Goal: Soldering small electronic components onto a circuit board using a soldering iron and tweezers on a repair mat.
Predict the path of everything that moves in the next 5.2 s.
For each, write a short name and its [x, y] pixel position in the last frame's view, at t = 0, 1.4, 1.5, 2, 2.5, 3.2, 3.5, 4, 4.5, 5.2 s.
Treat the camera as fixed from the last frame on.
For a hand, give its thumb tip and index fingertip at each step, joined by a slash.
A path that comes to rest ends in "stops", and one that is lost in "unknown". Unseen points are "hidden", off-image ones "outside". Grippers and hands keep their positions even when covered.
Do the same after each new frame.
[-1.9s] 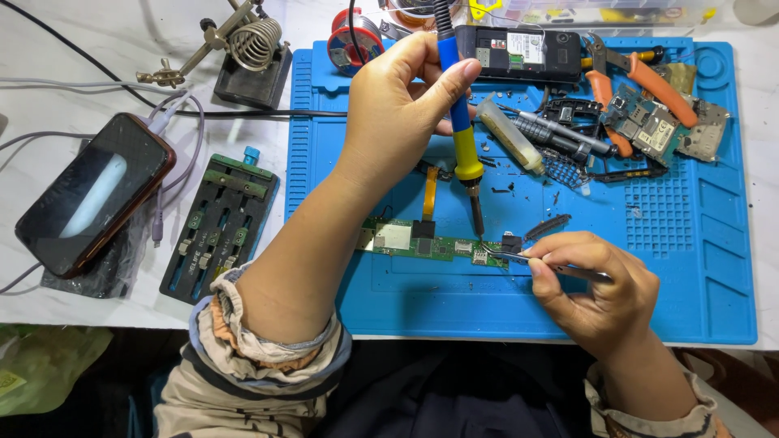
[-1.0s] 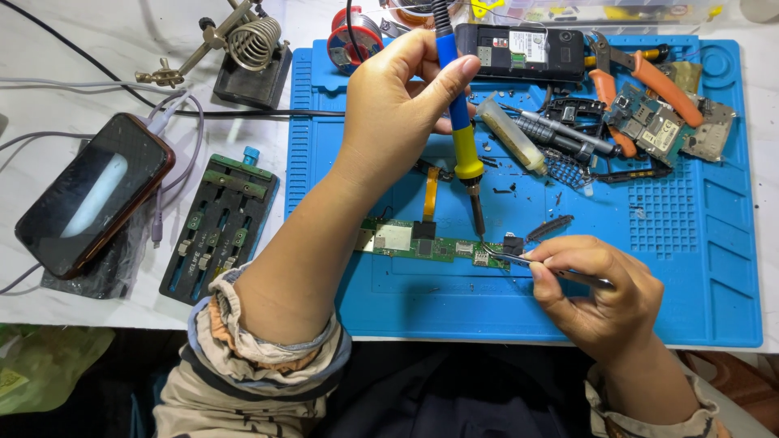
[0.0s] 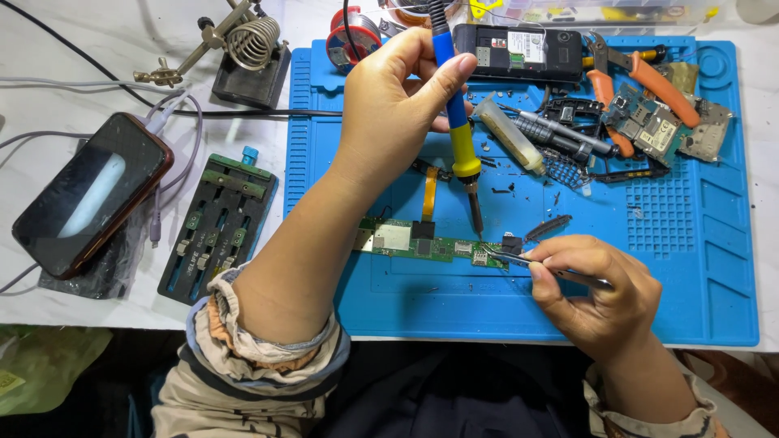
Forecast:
blue and yellow soldering iron: [460, 131] [452, 129] [454, 124] [457, 133] [456, 134] [456, 123] [455, 121] [451, 149] [454, 140] [469, 146]
metal tweezers: [551, 269] [574, 254] [579, 252] [551, 257] [548, 257] [623, 267] [608, 278] [628, 278] [595, 296] [568, 274]
left hand: [469, 64]/[455, 73] [463, 59]/[444, 73] [462, 53]/[447, 67] [469, 62]/[447, 79] [470, 63]/[450, 82] [462, 45]/[451, 57] [459, 32]/[450, 44] [449, 75]/[448, 68] [426, 49]/[439, 54] [444, 49]/[464, 84]
right hand: [533, 263]/[552, 267] [562, 257]/[581, 248] [568, 253]/[583, 248] [540, 262]/[560, 257] [536, 264]/[557, 256] [621, 260]/[630, 258] [613, 257]/[609, 266] [634, 266]/[622, 279] [586, 302]/[605, 292] [549, 278]/[562, 274]

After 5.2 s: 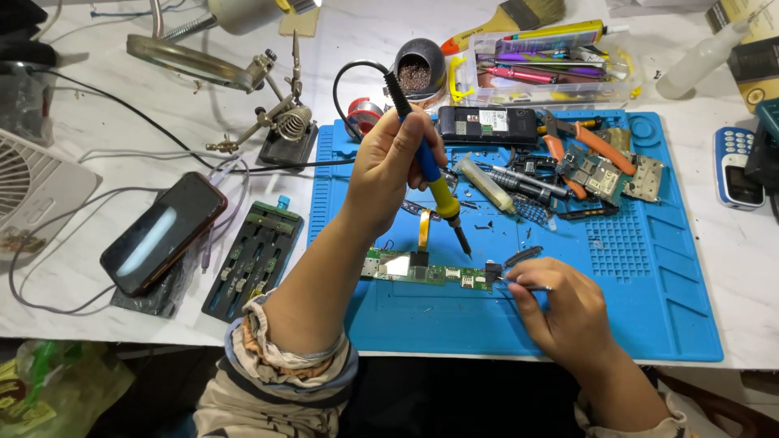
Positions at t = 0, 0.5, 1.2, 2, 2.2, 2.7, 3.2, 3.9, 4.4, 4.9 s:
left hand: [414, 120]/[431, 142] [409, 117]/[422, 137] [423, 123]/[424, 137] [428, 125]/[431, 136] [429, 125]/[432, 136] [428, 125]/[429, 139] [429, 125]/[436, 131] [425, 121]/[425, 139] stops
right hand: [513, 287]/[523, 284] [511, 289]/[530, 283] [498, 277]/[514, 279] [496, 270]/[512, 277] [495, 273]/[511, 278] stops

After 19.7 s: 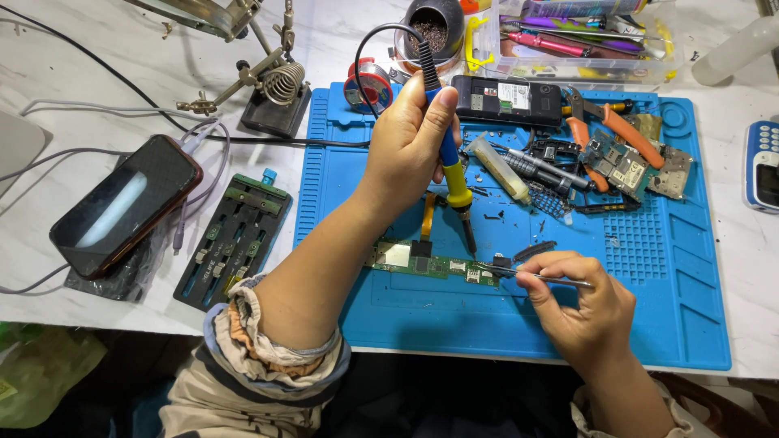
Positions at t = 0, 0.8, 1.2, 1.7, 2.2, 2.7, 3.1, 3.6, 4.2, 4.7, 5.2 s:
left hand: [451, 95]/[451, 110] [449, 94]/[446, 111] [449, 93]/[451, 105] [449, 93]/[449, 110] [446, 91]/[446, 107] [449, 94]/[449, 108] [449, 92]/[452, 104] [452, 97]/[452, 113] [448, 94]/[458, 93] [452, 93]/[451, 109] [454, 97]/[454, 113]

